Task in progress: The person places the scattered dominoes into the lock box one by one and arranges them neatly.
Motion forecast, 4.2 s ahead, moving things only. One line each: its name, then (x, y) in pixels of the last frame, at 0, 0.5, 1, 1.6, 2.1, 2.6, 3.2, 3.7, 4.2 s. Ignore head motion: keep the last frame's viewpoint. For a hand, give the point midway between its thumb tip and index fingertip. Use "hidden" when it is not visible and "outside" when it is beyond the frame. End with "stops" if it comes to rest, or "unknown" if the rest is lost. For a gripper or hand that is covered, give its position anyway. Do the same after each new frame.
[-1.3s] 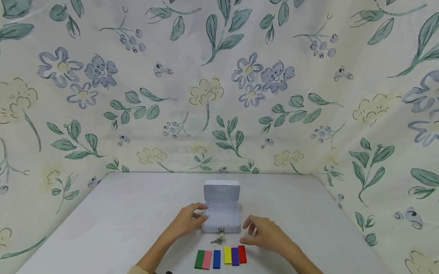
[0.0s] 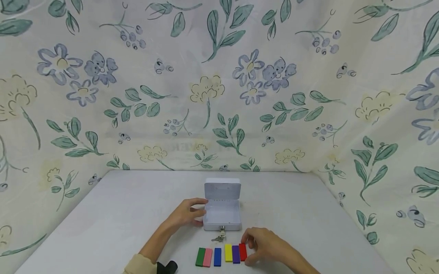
red domino: (243, 252) (243, 252) (243, 252) (243, 245) (242, 232) (237, 224) (233, 216) (229, 211) (224, 208)
right hand: (239, 253) (239, 253) (239, 253) (240, 247) (237, 235) (232, 227) (230, 218) (226, 213) (221, 211)

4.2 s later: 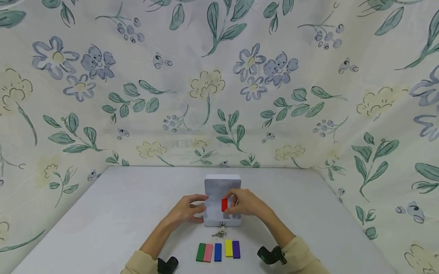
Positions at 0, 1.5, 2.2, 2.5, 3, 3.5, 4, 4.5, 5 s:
red domino: (224, 205) (211, 210) stops
right hand: (221, 207) (207, 211) (204, 212) (204, 212) (204, 212) (206, 210) (210, 208) (216, 210) (224, 215)

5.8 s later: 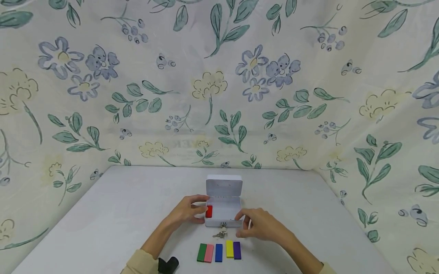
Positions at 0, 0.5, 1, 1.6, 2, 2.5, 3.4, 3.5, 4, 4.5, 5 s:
purple domino: (237, 250) (237, 250) (237, 250) (237, 250) (237, 250) (237, 250) (237, 250) (237, 250) (237, 246) (236, 232) (236, 222)
right hand: (232, 229) (235, 238) (235, 244) (236, 248) (235, 250) (234, 253) (234, 253) (234, 253) (234, 248) (233, 235) (233, 225)

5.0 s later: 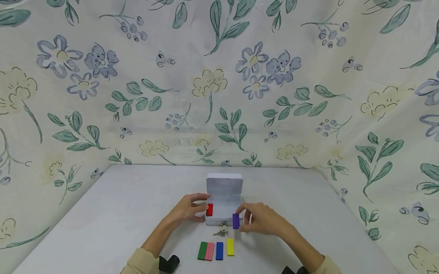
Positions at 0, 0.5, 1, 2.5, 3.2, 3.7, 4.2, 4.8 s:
purple domino: (236, 221) (231, 211) (225, 205) (215, 209) stops
right hand: (233, 223) (228, 213) (223, 206) (212, 209) (212, 205) (222, 200) (229, 202) (229, 205)

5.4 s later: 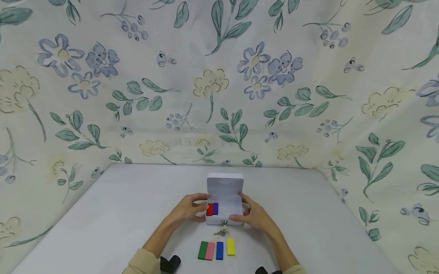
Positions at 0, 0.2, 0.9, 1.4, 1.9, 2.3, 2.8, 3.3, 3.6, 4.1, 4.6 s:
green domino: (202, 250) (202, 250) (202, 250) (202, 250) (202, 250) (202, 250) (202, 250) (202, 245) (201, 233) (204, 218) (206, 209)
left hand: (206, 203) (206, 203) (204, 202) (205, 221) (199, 247) (198, 251) (199, 251) (198, 246) (198, 236) (200, 219) (202, 210)

